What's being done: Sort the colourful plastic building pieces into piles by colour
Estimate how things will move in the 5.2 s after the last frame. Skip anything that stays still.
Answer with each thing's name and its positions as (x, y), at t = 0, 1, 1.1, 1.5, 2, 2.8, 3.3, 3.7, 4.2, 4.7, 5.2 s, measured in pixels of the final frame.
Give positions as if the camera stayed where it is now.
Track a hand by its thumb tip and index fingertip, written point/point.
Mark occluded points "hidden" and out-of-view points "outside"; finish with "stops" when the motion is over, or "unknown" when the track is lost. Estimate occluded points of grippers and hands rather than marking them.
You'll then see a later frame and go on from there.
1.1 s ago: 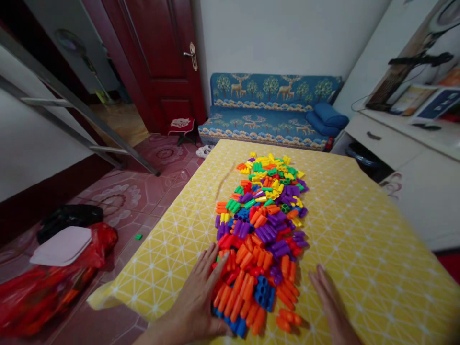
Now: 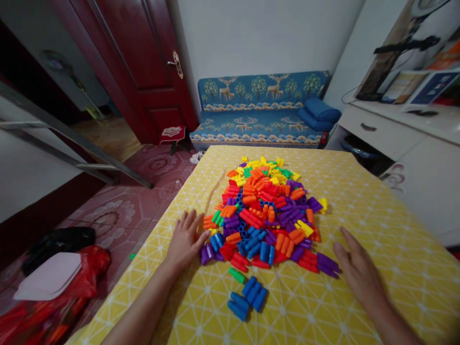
heap of colourful plastic building pieces: (263, 213) (268, 224) (268, 225) (263, 221) (262, 223) (259, 230) (259, 229) (258, 227) (258, 230) (256, 228) (254, 229)
left hand: (210, 227)/(206, 212) (234, 188)/(231, 181) (236, 188)/(234, 181) (226, 186)/(229, 183) (228, 187)/(232, 183) (223, 189)/(229, 185) (225, 221)/(222, 208) (225, 221)/(224, 208) (220, 219)/(223, 209) (214, 215)/(218, 213) (210, 216)/(215, 215)
right hand: (330, 240)/(335, 225) (312, 192)/(310, 187) (307, 192)/(304, 185) (308, 170)/(297, 174) (279, 163)/(274, 167) (290, 341)/(292, 279) (289, 279)/(311, 246) (287, 280)/(305, 243) (288, 275)/(307, 241) (280, 260)/(291, 233) (272, 268)/(275, 239)

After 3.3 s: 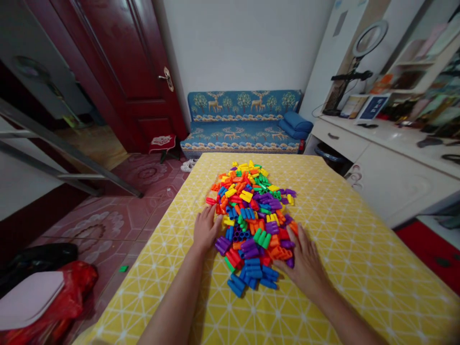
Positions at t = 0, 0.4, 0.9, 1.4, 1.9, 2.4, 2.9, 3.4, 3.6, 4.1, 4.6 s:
heap of colourful plastic building pieces: (250, 220) (250, 219) (250, 221) (248, 219) (246, 220) (246, 216) (241, 218) (237, 211) (238, 213) (240, 220) (240, 222)
left hand: (221, 215)/(218, 205) (221, 216)/(220, 206) (217, 214)/(219, 206) (212, 211)/(215, 210) (209, 211)/(212, 213) (207, 193)/(210, 189) unknown
right hand: (276, 257)/(291, 227) (275, 259)/(286, 226) (275, 254)/(288, 224) (268, 240)/(275, 218) (262, 248)/(263, 224) (273, 245)/(265, 222) (264, 190)/(264, 183) (263, 179)/(257, 178) (263, 162)/(260, 165) (259, 179)/(260, 174) (284, 228)/(283, 208)

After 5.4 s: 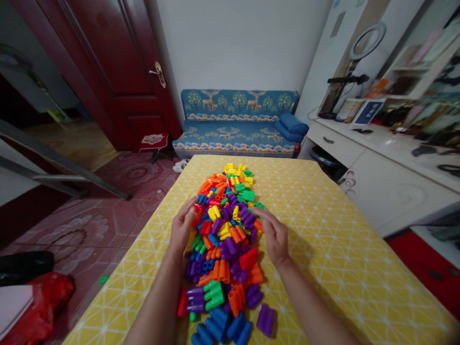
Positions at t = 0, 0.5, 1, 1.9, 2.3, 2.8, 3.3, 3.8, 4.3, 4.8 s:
heap of colourful plastic building pieces: (224, 241) (226, 239) (228, 238) (232, 241) (233, 241) (229, 240) (223, 229) (231, 242) stops
left hand: (196, 208)/(199, 200) (198, 200)/(202, 196) (204, 206)/(205, 198) (223, 218)/(225, 205) (220, 220)/(223, 213) (191, 211)/(193, 208) (244, 246)/(238, 214) (200, 211)/(202, 201) (194, 213)/(197, 208) (194, 215)/(197, 209)
right hand: (263, 220)/(253, 209) (258, 208)/(253, 207) (255, 208)/(256, 203) (253, 205)/(250, 198) (245, 200)/(241, 191) (246, 201)/(241, 195) (243, 224)/(246, 218) (268, 219)/(268, 211) (266, 223)/(265, 216) (246, 218)/(244, 207)

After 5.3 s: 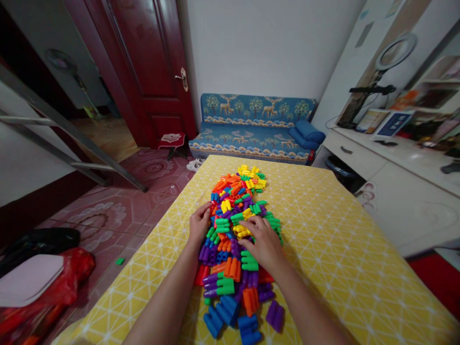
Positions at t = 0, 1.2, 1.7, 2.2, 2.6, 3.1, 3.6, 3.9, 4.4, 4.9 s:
small bunch of yellow building pieces: (246, 228) (292, 212) (283, 192) (301, 181) stops
small bunch of green building pieces: hidden (274, 226) (274, 226) (274, 226) (274, 226) (274, 226) (275, 227) (274, 223) (272, 222) (308, 226)
right hand: (242, 239)/(239, 224) (287, 223)/(291, 213) (285, 199)/(279, 193) (300, 184)/(299, 179) (287, 190)/(297, 184) (278, 226)/(278, 213) (281, 230)/(278, 222) (273, 227)/(273, 213) (269, 225)/(267, 215) (299, 224)/(301, 219)

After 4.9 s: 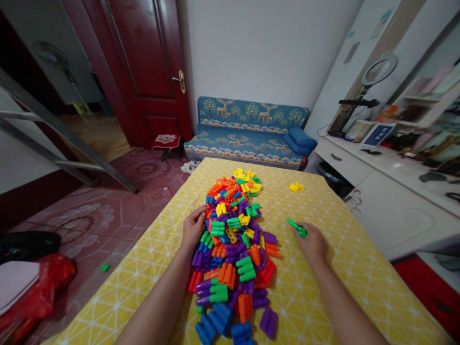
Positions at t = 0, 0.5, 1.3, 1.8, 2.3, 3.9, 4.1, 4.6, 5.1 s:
small bunch of green building pieces: (301, 230) (305, 239) (319, 199) (317, 192) (319, 194) (324, 196) stops
green three-tube building piece: (293, 223) (288, 232) stops
right hand: (293, 228)/(295, 223) (295, 257)/(298, 239) (303, 202)/(313, 197) (303, 196)/(313, 192) (303, 198)/(311, 193) (300, 186)/(303, 179) (298, 186)/(302, 182) (307, 190)/(307, 186) (295, 183)/(295, 179)

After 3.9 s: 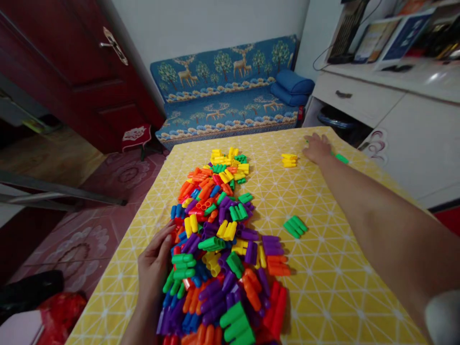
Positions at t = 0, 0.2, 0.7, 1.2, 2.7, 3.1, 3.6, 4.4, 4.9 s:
green three-tube building piece: (295, 227) (295, 227) (295, 227) (295, 227) (299, 229) (331, 182) (329, 167) (336, 166) (336, 166)
small green building piece: (308, 140) (308, 140) (308, 140) (295, 142) (317, 160) stops
green building piece: hidden hidden hidden hidden (246, 199) (246, 199) (246, 199) (250, 201) (264, 201)
left hand: (173, 236)/(175, 228) (174, 236)/(175, 229) (174, 236)/(175, 228) (175, 235)/(176, 229) (175, 224)/(180, 208) (233, 223)/(229, 199) (234, 224)/(232, 206) (248, 215)/(253, 199) (257, 215)/(262, 204)
right hand: (301, 149)/(304, 138) (299, 148)/(303, 142) (312, 152)/(311, 147) (295, 147)/(293, 140) (300, 225)/(288, 211) (326, 185)/(330, 171) (320, 172)/(323, 176) (271, 207)/(270, 199) (268, 210)/(265, 202)

